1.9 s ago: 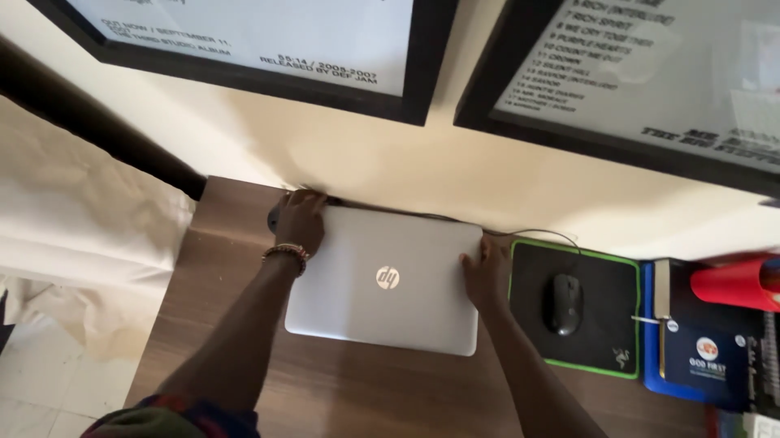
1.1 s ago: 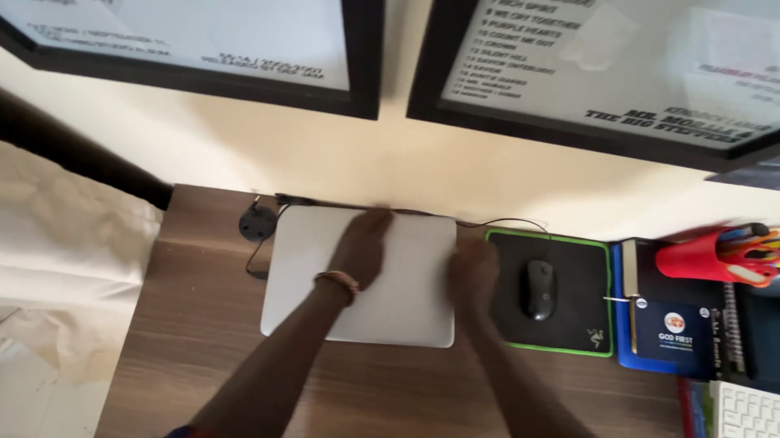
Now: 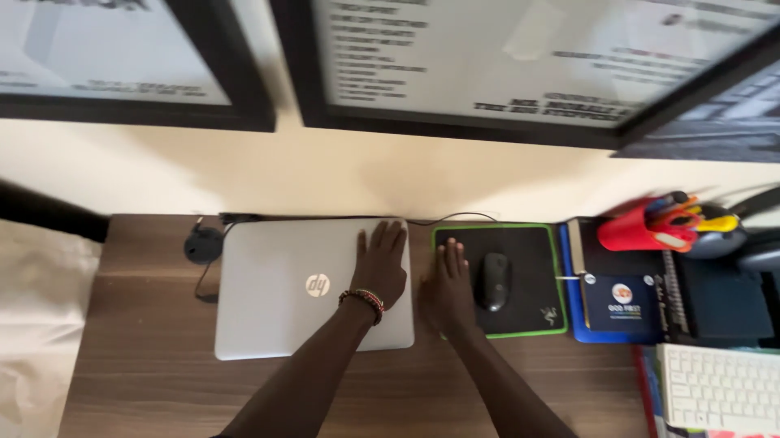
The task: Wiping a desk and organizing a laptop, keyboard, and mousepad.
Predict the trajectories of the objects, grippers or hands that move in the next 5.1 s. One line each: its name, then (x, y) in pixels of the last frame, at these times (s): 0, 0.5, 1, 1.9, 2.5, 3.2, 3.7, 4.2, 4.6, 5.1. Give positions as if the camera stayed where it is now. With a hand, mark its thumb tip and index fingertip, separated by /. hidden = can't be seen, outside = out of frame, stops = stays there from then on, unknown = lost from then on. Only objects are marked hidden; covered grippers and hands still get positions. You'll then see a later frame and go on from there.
black mousepad with green border: (500, 280) (501, 273) (501, 275) (480, 303) (487, 295) (495, 289) (492, 275) (490, 277) (490, 274) (484, 273)
black wired mouse: (495, 281) (518, 271) (511, 274) (551, 275) (551, 279) (542, 280) (542, 280) (527, 270) (523, 265) (508, 277)
left hand: (396, 267)/(401, 229) (464, 310)/(467, 256) (455, 289)/(440, 265) (512, 287)/(501, 253) (519, 349)/(526, 283) (469, 245)/(473, 233) (432, 248)/(441, 223) (437, 258)/(447, 232) (435, 269)/(440, 235) (427, 266)/(431, 232)
right hand: (429, 274)/(444, 247) (500, 281)/(543, 258) (494, 282)/(534, 256) (535, 286)/(570, 256) (531, 291)/(562, 260) (483, 307)/(497, 271) (465, 281)/(492, 247) (505, 274)/(553, 256) (509, 279)/(550, 254) (498, 293)/(553, 264)

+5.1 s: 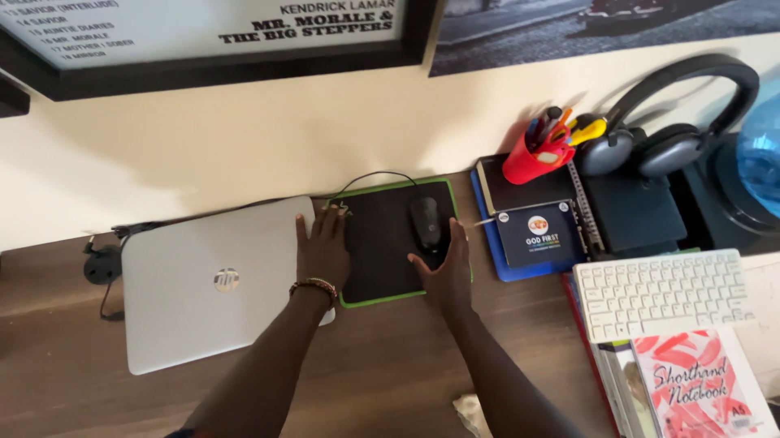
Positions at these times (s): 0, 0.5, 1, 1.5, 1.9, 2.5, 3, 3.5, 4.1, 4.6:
black mousepad with green border: (399, 241) (387, 264) stops
beige cleaning cloth: (473, 417) (473, 417) (493, 398) outside (297, 352) (274, 396) (269, 432) stops
left hand: (338, 243)/(337, 209) (386, 328)/(388, 291) outside/(308, 420) outside outside outside (151, 406)/(132, 379) (152, 382)/(114, 348) (134, 335)/(115, 305) (136, 276)/(113, 240)
right hand: (410, 256)/(455, 217) (444, 342)/(484, 310) (422, 437)/(457, 401) outside outside/(184, 417) outside (248, 362)/(241, 330) (257, 349)/(250, 319) (162, 338)/(157, 303) (143, 255)/(109, 229)

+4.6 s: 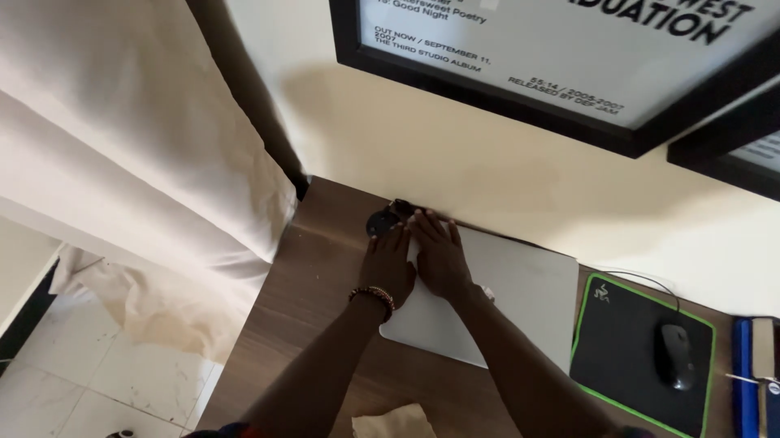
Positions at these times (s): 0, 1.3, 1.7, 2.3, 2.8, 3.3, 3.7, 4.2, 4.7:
silver HP laptop: (480, 294) (477, 300) (464, 292) stops
beige cleaning cloth: (392, 425) (392, 425) (392, 425) (521, 436) outside outside outside outside outside
left hand: (411, 268)/(405, 230) (407, 353)/(425, 285) (406, 363)/(408, 324) outside outside outside outside outside outside
right hand: (426, 254)/(413, 222) (438, 362)/(452, 318) (424, 402)/(433, 365) outside outside outside outside outside outside

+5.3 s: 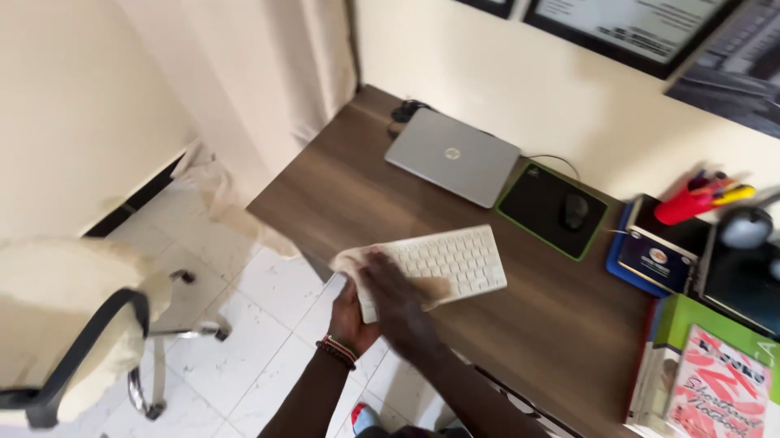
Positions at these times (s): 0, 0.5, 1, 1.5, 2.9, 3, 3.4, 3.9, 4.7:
beige cleaning cloth: (385, 276) (336, 292) (347, 264) (430, 233) (344, 247) (317, 281) (304, 297) (369, 243) (380, 244)
white compact keyboard: (429, 273) (369, 285) (363, 284) (336, 284) (355, 276) (374, 272) (381, 259) (333, 280) (345, 287)
left hand: (348, 272)/(384, 263) (289, 299)/(325, 282) (281, 303)/(318, 282) (250, 307)/(297, 282) (274, 295)/(311, 274) (291, 294)/(319, 276) (290, 299)/(316, 281) (240, 299)/(293, 271) (252, 296)/(300, 274)
right hand: (495, 285)/(499, 267) (446, 237)/(444, 219) (327, 309)/(321, 285) (430, 231)/(424, 215) (352, 253)/(346, 242) (304, 297)/(290, 276) (269, 321)/(252, 291) (354, 248)/(349, 222) (354, 269)/(333, 256)

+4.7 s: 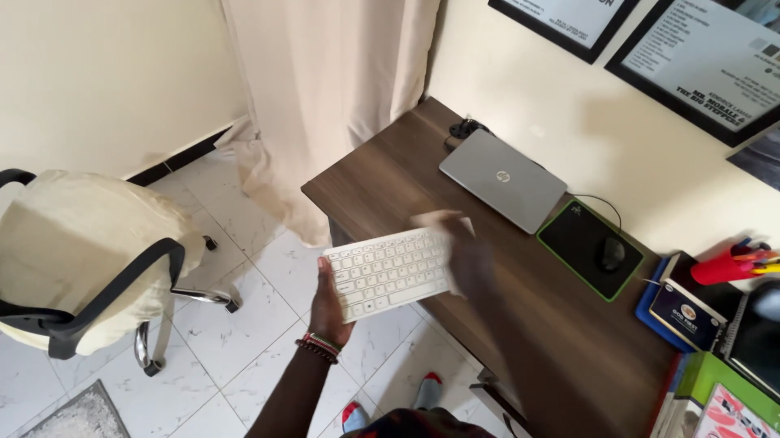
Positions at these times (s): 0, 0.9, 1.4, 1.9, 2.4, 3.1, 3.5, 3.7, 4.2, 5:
beige cleaning cloth: (441, 236) (355, 293) (369, 293) (410, 229) (359, 246) (462, 238) (442, 251) (474, 244) (438, 277) (381, 284)
white compact keyboard: (405, 269) (408, 248) (389, 241) (405, 252) (419, 253) (406, 257) (408, 246) (404, 242) (422, 247) (384, 255)
left hand: (317, 262)/(356, 252) (343, 263)/(369, 265) (301, 251)/(346, 237) (316, 254)/(357, 241) (330, 249)/(368, 236) (324, 254)/(363, 238) (320, 245)/(359, 231) (319, 249)/(356, 233) (331, 259)/(366, 244) (346, 240)/(397, 237)
right hand: (417, 254)/(400, 239) (357, 322)/(347, 289) (387, 264)/(380, 259) (398, 256)/(400, 216) (359, 274)/(355, 254) (446, 229)/(451, 218) (459, 243)/(450, 224) (485, 229)/(487, 218) (456, 246)/(444, 240) (379, 304)/(386, 271)

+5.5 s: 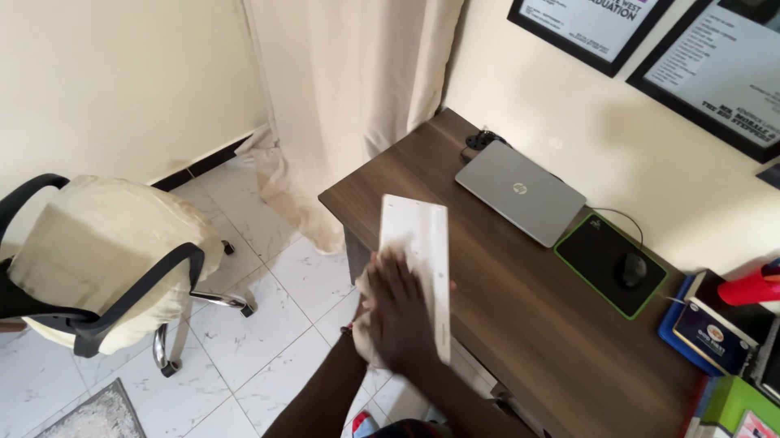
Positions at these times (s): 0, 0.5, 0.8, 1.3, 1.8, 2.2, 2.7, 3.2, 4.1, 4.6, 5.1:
beige cleaning cloth: (380, 298) (390, 288) (429, 268) (424, 287) (589, 345) outside outside outside hidden hidden hidden
white compact keyboard: (414, 280) (376, 260) (401, 276) (378, 254) (550, 318) (684, 429) (721, 434) (622, 356) (482, 245) (460, 246) (462, 233)
left hand: (373, 257)/(420, 254) (340, 243)/(389, 235) (361, 247)/(409, 247) (345, 234)/(386, 224) (527, 281)/(560, 292) (682, 385)/(696, 406) (734, 405)/(734, 422) (642, 372)/(625, 339) (423, 224)/(428, 223) (414, 218)/(420, 210) (421, 206)/(426, 197)
right hand: (377, 293)/(382, 254) (396, 297)/(392, 271) (431, 247)/(426, 244) (418, 295)/(427, 262) (576, 328)/(582, 329) outside outside/(746, 435) (715, 333)/(656, 324) (546, 281)/(533, 269) (502, 287)/(502, 283) (499, 276)/(500, 274)

